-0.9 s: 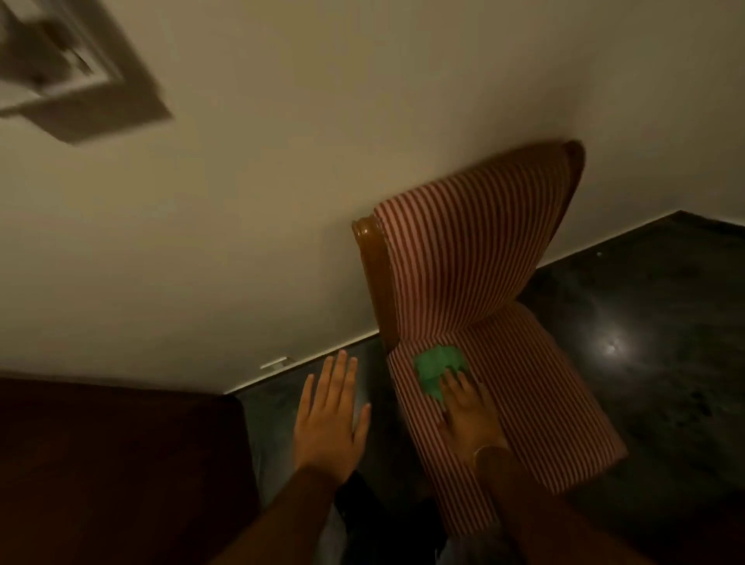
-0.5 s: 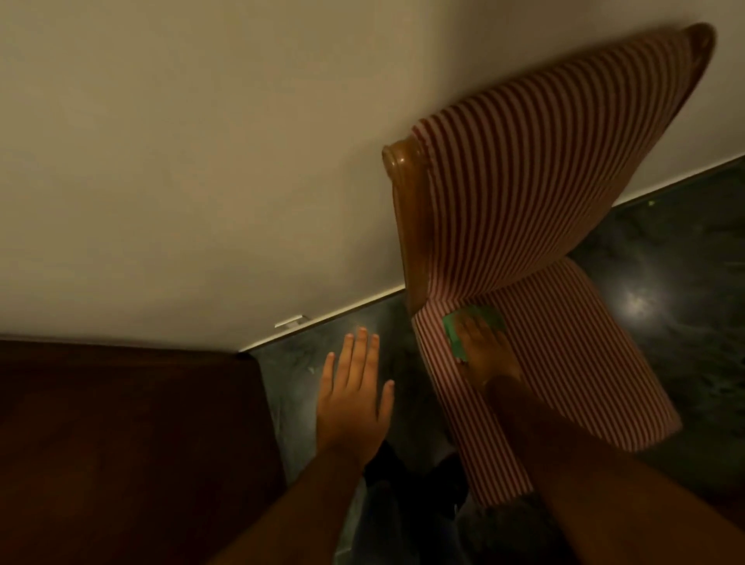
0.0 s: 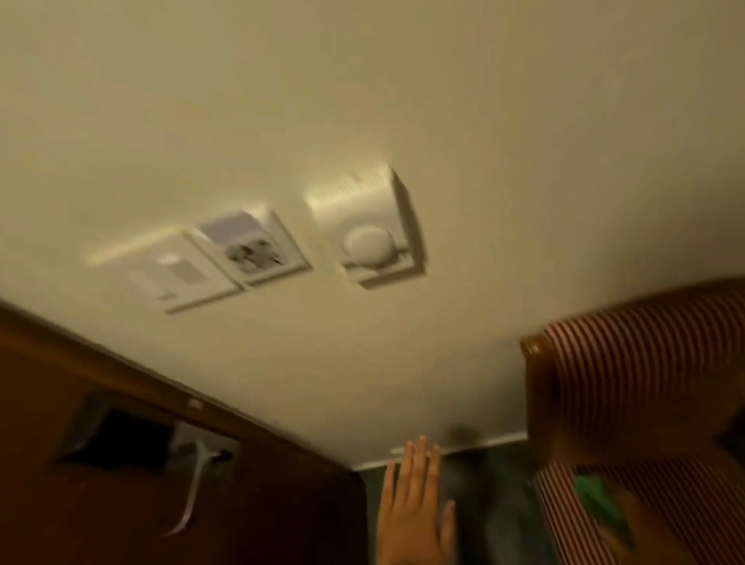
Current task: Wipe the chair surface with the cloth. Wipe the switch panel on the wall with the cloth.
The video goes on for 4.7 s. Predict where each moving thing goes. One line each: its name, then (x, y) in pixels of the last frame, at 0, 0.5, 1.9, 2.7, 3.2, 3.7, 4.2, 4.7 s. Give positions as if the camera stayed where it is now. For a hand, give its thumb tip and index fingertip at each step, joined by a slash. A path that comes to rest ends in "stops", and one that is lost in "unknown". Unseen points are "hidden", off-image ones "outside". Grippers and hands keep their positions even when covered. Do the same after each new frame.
green cloth: (551, 479) (409, 406) (306, 285) (245, 304) (237, 292) (225, 291) (210, 287) (249, 279)
left hand: (453, 519)/(434, 473) (101, 186)/outside outside outside outside outside outside outside

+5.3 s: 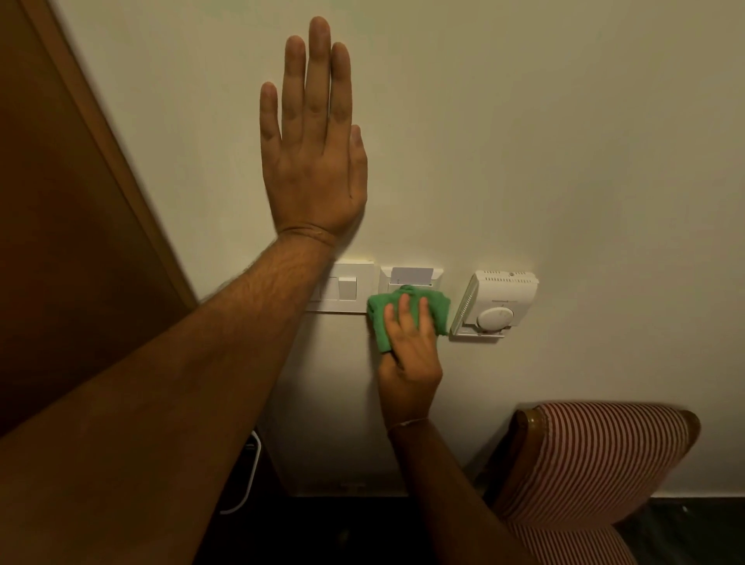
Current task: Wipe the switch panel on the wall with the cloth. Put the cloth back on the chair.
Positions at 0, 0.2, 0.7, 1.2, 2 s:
green cloth: (407, 316) (384, 320) (428, 301) (550, 131) (563, 558)
left hand: (343, 121)/(309, 43) (343, 118)/(309, 41) (343, 125)/(314, 35) (385, 154)/(344, 53) (506, 557)/(488, 509)
right hand: (404, 346)/(393, 307) (381, 337)/(368, 312) (428, 343)/(413, 292) (545, 201)/(535, 112) outside/(549, 542)

